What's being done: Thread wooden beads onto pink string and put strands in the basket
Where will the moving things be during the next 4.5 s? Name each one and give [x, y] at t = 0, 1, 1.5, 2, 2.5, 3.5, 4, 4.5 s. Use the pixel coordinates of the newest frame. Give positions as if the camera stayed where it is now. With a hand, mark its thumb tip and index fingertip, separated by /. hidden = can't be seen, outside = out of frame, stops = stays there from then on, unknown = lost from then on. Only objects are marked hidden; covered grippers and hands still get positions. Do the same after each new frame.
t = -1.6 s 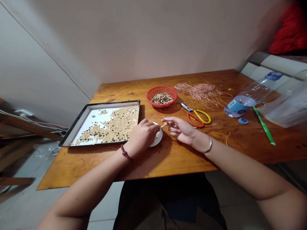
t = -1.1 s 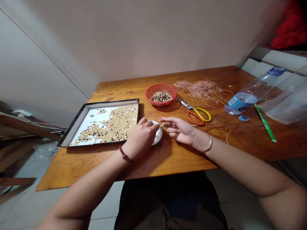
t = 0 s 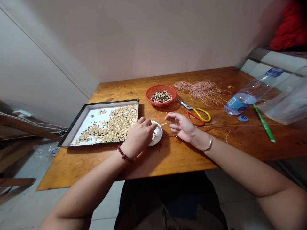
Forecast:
pink string threaded with wooden beads: [164, 124] [159, 123] [159, 120] [159, 117] [160, 116] [156, 114] [160, 118] [159, 118]
left hand: [152, 129]/[154, 129] [148, 126]/[152, 123] [151, 122]/[153, 120] [150, 115]/[149, 116] [149, 114]/[147, 117] [144, 110]/[143, 114] [149, 114]/[147, 117] [150, 115]/[147, 118]
right hand: [169, 115]/[168, 118] [161, 125]/[161, 121] [161, 120]/[163, 123] [162, 118]/[166, 123] [169, 117]/[178, 116] [167, 112]/[165, 121] [171, 108]/[160, 116] [163, 116]/[164, 125]

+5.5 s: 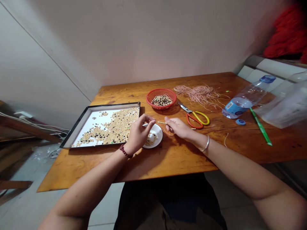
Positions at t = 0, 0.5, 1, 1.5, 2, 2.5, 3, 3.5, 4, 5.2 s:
left hand: [156, 121]/[154, 123] [148, 116]/[147, 119] [156, 122]/[154, 124] [151, 117]/[149, 120] [149, 116]/[148, 120] [147, 114]/[147, 119] [148, 116]/[148, 119] [150, 117]/[149, 120] [148, 115]/[147, 119] [152, 119]/[150, 121]
right hand: [165, 117]/[168, 131] [167, 112]/[170, 126] [167, 116]/[161, 127] [164, 117]/[165, 126] [165, 117]/[168, 123] [165, 118]/[168, 126] [165, 116]/[165, 126] [164, 118]/[164, 126] [164, 119]/[164, 123] [168, 122]/[170, 127]

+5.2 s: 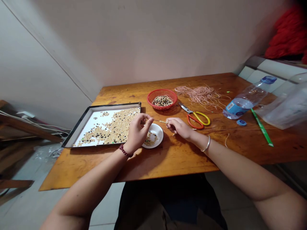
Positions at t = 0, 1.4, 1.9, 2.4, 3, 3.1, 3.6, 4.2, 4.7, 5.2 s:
left hand: [153, 119]/[151, 122] [146, 121]/[146, 122] [149, 126]/[151, 125] [148, 126]/[150, 124] [149, 124]/[151, 125] [150, 124]/[151, 125] [150, 123]/[149, 124] [149, 121]/[148, 122] [149, 120]/[148, 122] [145, 117]/[145, 121]
right hand: [169, 122]/[171, 127] [163, 120]/[165, 128] [166, 123]/[169, 131] [168, 116]/[163, 124] [165, 118]/[165, 131] [164, 119]/[165, 130] [165, 119]/[166, 130] [164, 122]/[163, 123] [164, 123]/[160, 126] [169, 119]/[166, 124]

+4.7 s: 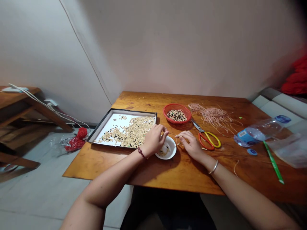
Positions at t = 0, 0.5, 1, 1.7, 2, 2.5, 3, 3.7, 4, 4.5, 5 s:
pink string threaded with wooden beads: [177, 137] [178, 133] [180, 143] [180, 137] [180, 133] [183, 139] [182, 137] [193, 147] [194, 147] [188, 144] [199, 145]
left hand: [168, 133]/[166, 134] [165, 130]/[163, 133] [169, 134]/[167, 136] [168, 132]/[166, 134] [167, 129]/[164, 133] [170, 131]/[167, 134] [166, 128]/[164, 131] [160, 122]/[159, 127] [158, 121]/[157, 126] [167, 126]/[165, 130] [168, 127]/[166, 130]
right hand: [180, 138]/[176, 140] [186, 135]/[181, 139] [181, 137]/[180, 145] [181, 135]/[179, 141] [185, 133]/[180, 133] [181, 135]/[180, 140] [186, 136]/[181, 135] [183, 136]/[182, 139] [183, 134]/[183, 139] [184, 134]/[178, 133] [237, 110]/[224, 109]

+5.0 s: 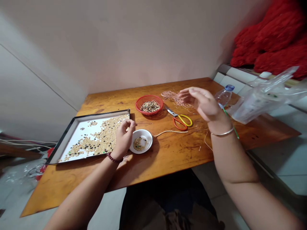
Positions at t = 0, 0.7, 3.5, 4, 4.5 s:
pink string threaded with wooden beads: [169, 132] [159, 136] [172, 129] [171, 128] [173, 127]
right hand: [188, 90]/[179, 92] [150, 123]/[150, 127] [148, 122]/[150, 126] [146, 122]/[149, 126] [145, 121]/[147, 125]

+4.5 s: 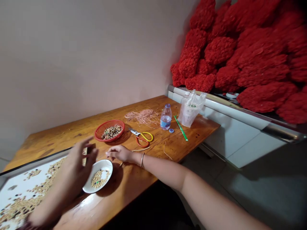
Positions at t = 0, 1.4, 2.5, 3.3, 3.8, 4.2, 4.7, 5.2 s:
pink string threaded with wooden beads: [135, 151] [130, 162] [132, 163] [131, 166] [129, 167] [121, 181] [128, 167] [129, 166]
left hand: [102, 153]/[97, 142] [101, 161]/[102, 169] [116, 166]/[118, 162] outside/[112, 224] outside [85, 192]/[88, 186] [101, 159]/[101, 159] [101, 152]/[102, 154]
right hand: [104, 155]/[107, 158] [110, 155]/[113, 158] [141, 120]/[142, 126] outside outside [119, 164]/[126, 172] [118, 134]/[120, 139] [110, 144]/[113, 144]

